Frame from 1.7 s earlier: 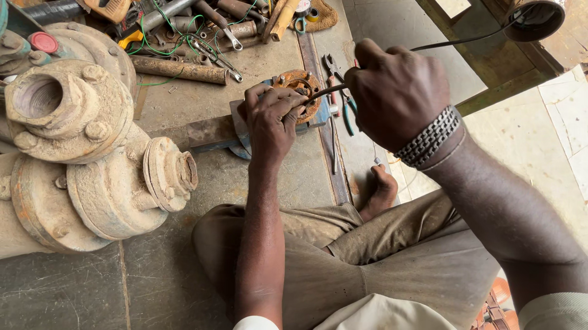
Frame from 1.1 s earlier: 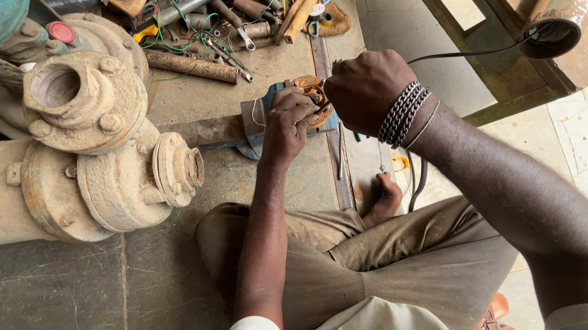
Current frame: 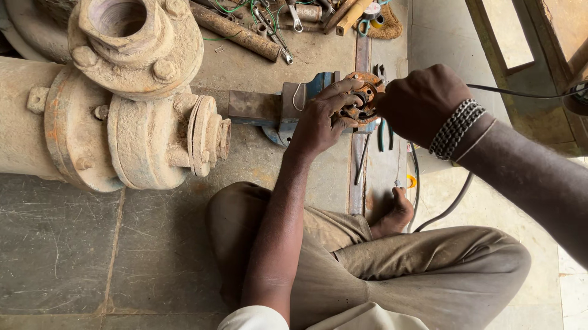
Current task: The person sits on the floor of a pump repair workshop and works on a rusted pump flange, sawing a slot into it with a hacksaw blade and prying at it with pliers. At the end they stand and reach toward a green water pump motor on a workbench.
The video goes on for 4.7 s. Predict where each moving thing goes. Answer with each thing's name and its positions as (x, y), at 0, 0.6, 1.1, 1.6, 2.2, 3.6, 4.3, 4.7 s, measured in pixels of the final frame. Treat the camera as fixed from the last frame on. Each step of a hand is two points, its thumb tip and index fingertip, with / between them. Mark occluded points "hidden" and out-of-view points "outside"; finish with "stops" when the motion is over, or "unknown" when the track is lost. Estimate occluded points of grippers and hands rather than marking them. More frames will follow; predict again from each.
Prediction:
short black cable piece: (464, 188) (457, 182) (451, 183) (455, 182) (447, 190) (435, 193) (440, 183) (436, 192)
left hand: (357, 121)/(359, 103) (345, 118)/(332, 115) (349, 131)/(353, 125) (350, 131)/(354, 126) (348, 131)/(348, 124) (346, 123)/(346, 123) (346, 128)/(346, 137) (346, 127)/(346, 129)
right hand: (394, 101)/(407, 108) (376, 93)/(393, 100) (374, 95)/(385, 100) (382, 98)/(376, 102) (370, 117)/(379, 115) (368, 113)/(361, 112) (385, 105)/(392, 113) (371, 110)/(380, 115)

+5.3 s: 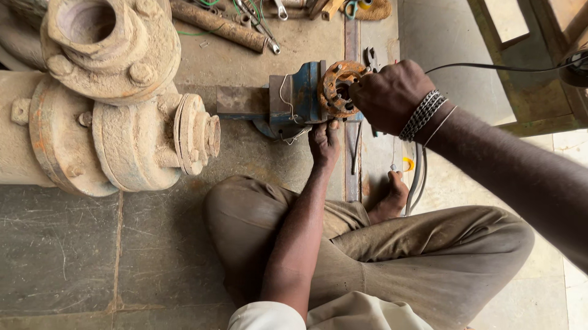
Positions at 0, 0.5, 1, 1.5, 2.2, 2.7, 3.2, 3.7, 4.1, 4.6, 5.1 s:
short black cable piece: (424, 170) (423, 168) (411, 164) (438, 168) (562, 192) (543, 206) (535, 212) (530, 216) stops
left hand: (336, 112)/(340, 115) (336, 112)/(337, 113) (370, 111)/(334, 71) (379, 109)/(347, 98) (312, 142)/(283, 112) (167, 305)/(134, 295) (172, 315)/(146, 302) (300, 222)/(284, 215) (225, 244)/(164, 254) (309, 238)/(244, 222) outside
right hand: (357, 90)/(372, 95) (355, 95)/(361, 93) (364, 112)/(364, 121) (374, 141)/(376, 141) (404, 174)/(406, 168) (408, 164)/(405, 173) (359, 253)/(357, 220) (390, 278)/(381, 256) (442, 191)/(435, 178) (439, 224)/(419, 187) (187, 176)/(134, 110)

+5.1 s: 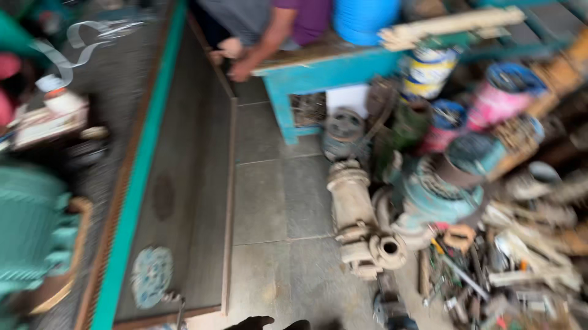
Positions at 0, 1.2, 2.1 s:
left hand: (271, 327)/(266, 310) (129, 178)/(113, 182) (129, 185)/(120, 192)
right hand: (354, 299)/(366, 280) (162, 112)/(161, 111) (24, 214)/outside

